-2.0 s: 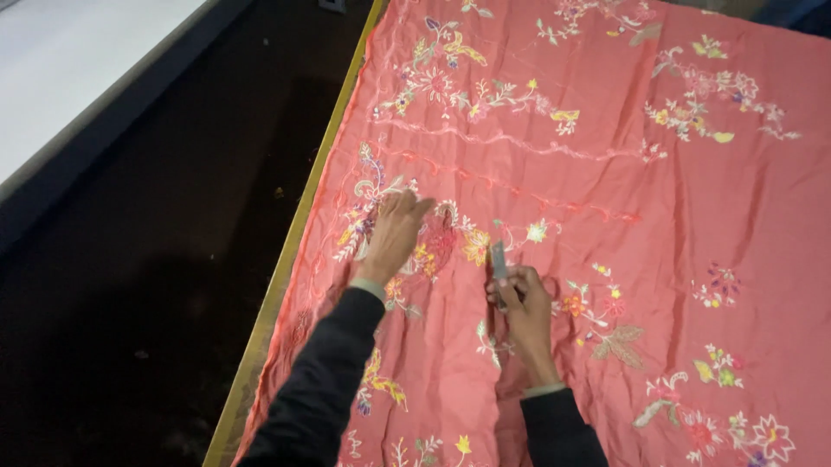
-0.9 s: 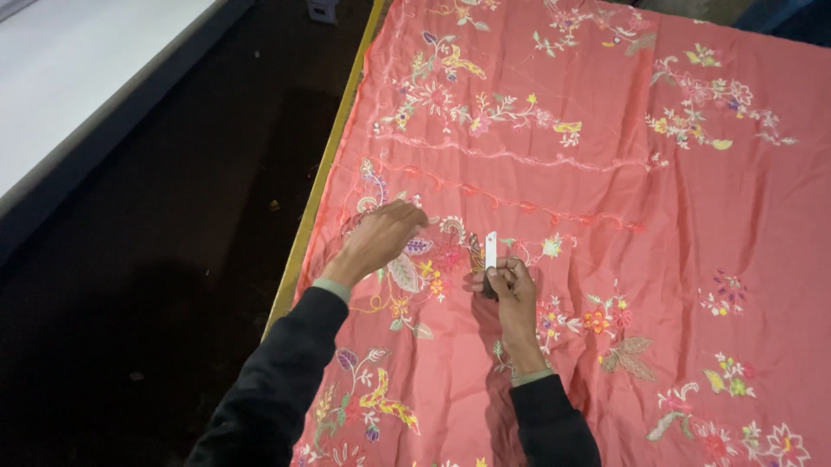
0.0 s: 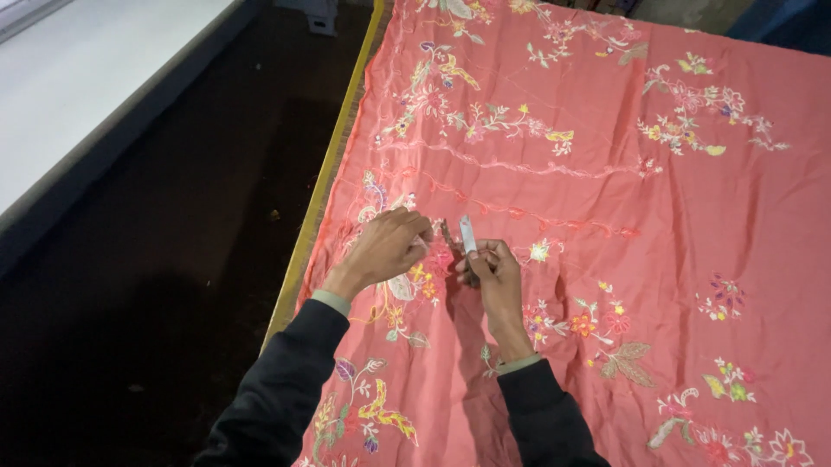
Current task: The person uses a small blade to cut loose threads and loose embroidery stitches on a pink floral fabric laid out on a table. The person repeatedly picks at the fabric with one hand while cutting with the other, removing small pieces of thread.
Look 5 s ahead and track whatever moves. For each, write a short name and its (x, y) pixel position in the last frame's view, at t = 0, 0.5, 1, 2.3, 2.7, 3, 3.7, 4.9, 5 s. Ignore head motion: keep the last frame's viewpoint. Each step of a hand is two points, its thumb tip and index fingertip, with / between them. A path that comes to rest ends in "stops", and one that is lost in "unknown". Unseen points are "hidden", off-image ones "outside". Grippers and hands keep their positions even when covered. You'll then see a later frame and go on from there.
small metal blade: (469, 240) (453, 240) (442, 258) (447, 247) (435, 224) (409, 211) (388, 247) (574, 310) (572, 314)
pink floral embroidered fabric: (569, 246) (568, 246) (567, 245) (564, 244) (564, 244) (564, 244) (559, 250) (539, 279) (539, 279)
small wad of white thread: hidden hidden hidden hidden hidden hidden hidden (177, 342) (164, 307)
left hand: (421, 249)/(421, 242) (429, 238)/(425, 234) (424, 228)/(424, 225) (388, 210)/(393, 210) (377, 235)/(379, 232) (393, 216)/(396, 221) (340, 220)/(353, 224) (174, 328)/(152, 307) (171, 324)/(162, 279)
right hand: (474, 254)/(472, 246) (456, 253)/(458, 245) (442, 269)/(442, 263) (454, 259)/(449, 251) (439, 233)/(439, 224) (416, 219)/(414, 213) (395, 269)/(389, 252) (577, 327)/(580, 326) (575, 327)/(578, 327)

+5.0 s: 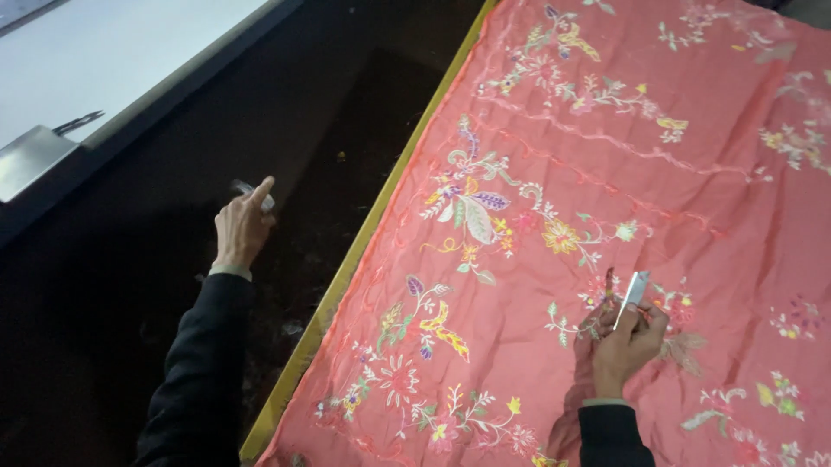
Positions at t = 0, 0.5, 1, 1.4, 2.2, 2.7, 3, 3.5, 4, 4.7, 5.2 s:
small metal blade: (634, 294) (629, 295) (621, 296) (538, 258) (448, 195) (761, 328) (763, 350) (733, 326) (755, 321) (671, 270) (693, 273)
pink floral embroidered fabric: (604, 237) (604, 237) (604, 237) (604, 237) (639, 239) (661, 267) (681, 282) (693, 254) (720, 221) (702, 229) (702, 229)
small wad of white thread: (265, 202) (334, 190) hidden hidden hidden hidden hidden hidden hidden hidden hidden
left hand: (267, 219)/(268, 177) (331, 194)/(321, 148) (445, 228)/(457, 224) (438, 231)/(442, 227) (431, 183)/(437, 182) (426, 229)/(433, 208) (413, 230)/(429, 206) (402, 239)/(419, 213) (504, 237)/(514, 233) (620, 265)/(616, 260) (608, 275)/(609, 269)
right hand: (633, 307)/(636, 308) (626, 310)/(630, 305) (616, 308)/(617, 305) (541, 271)/(541, 268) (445, 213)/(451, 209) (731, 335)/(725, 336) (762, 354)/(752, 352) (733, 339)/(728, 338) (755, 325)/(733, 336) (674, 283)/(670, 280) (694, 284)/(690, 281)

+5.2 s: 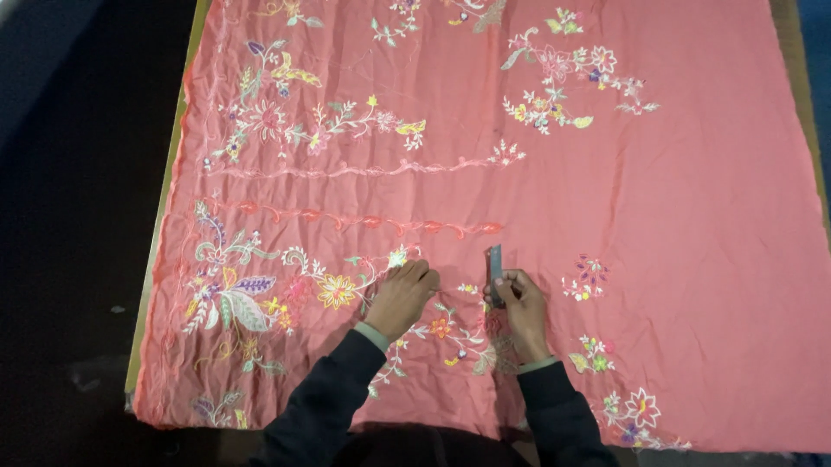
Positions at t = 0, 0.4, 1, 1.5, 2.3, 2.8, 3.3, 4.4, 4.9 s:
small metal blade: (495, 269) (455, 292) (439, 274) (369, 287) (325, 288) (329, 278) (311, 261) (302, 233) (332, 228)
pink floral embroidered fabric: (491, 221) (487, 220) (468, 197) stops
short white thread: hidden hidden hidden hidden hidden (195, 234) (182, 224) outside hidden
left hand: (432, 291)/(429, 285) (438, 286)/(436, 286) (384, 291)/(387, 288) (261, 269)/(254, 254) (197, 230)/(200, 212) (200, 229)/(196, 226) (181, 223)/(180, 220) outside (238, 152)/(249, 135)
right hand: (498, 280)/(494, 278) (466, 301)/(465, 295) (445, 286)/(443, 282) (373, 298)/(373, 300) (326, 295)/(327, 299) (331, 285)/(331, 289) (314, 270)/(315, 275) (306, 243)/(306, 247) (334, 239)/(334, 241)

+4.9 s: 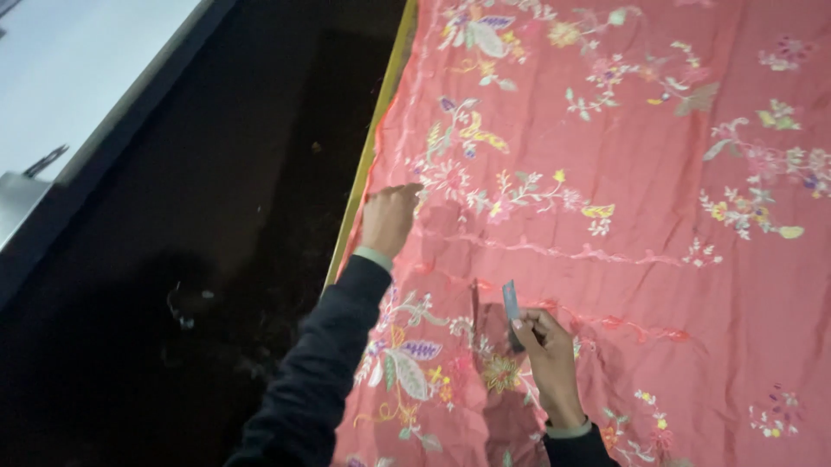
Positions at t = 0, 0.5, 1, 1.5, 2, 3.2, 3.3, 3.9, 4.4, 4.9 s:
small metal blade: (512, 307) (766, 324) (713, 259) (732, 279) (721, 205) (678, 241) (673, 241) (690, 229) outside outside
pink floral embroidered fabric: (591, 240) (608, 235) (632, 245) (670, 154) (705, 109) stops
long pale thread strand: hidden hidden hidden hidden (572, 108) (604, 61) (602, 57) (611, 32) (606, 61) (586, 71)
left hand: (406, 202)/(420, 186) (423, 239)/(390, 207) (437, 219)/(412, 188) (440, 231)/(414, 195) (512, 156)/(516, 136) (546, 93)/(560, 103) (538, 91)/(552, 104) (547, 76)/(550, 87) (541, 114)/(552, 114) (546, 105)/(549, 121)
right hand: (516, 321)/(511, 320) (747, 337)/(752, 330) (720, 272)/(717, 270) (742, 285)/(733, 272) (724, 221)/(722, 223) (699, 245)/(684, 238) (697, 244)/(681, 242) (716, 230)/(695, 225) (734, 5)/outside (703, 13)/(707, 6)

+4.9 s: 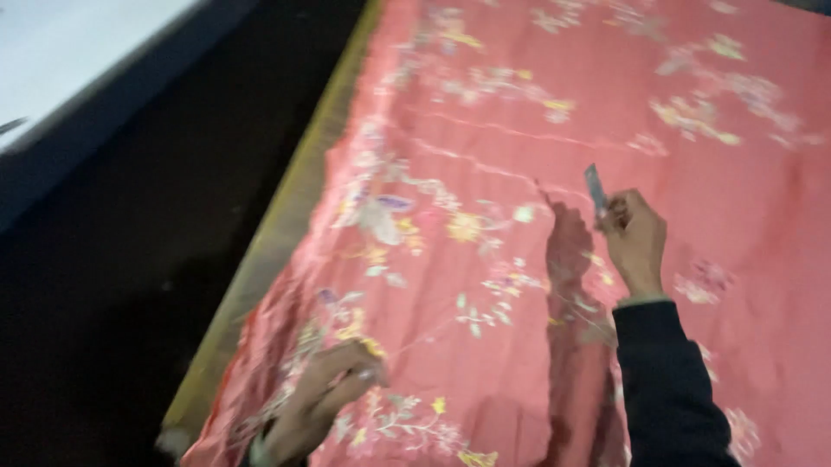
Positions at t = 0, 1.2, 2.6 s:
small metal blade: (596, 192) hidden outside
long pale thread strand: (418, 342) hidden outside
right hand: (598, 219)/(601, 214) outside outside

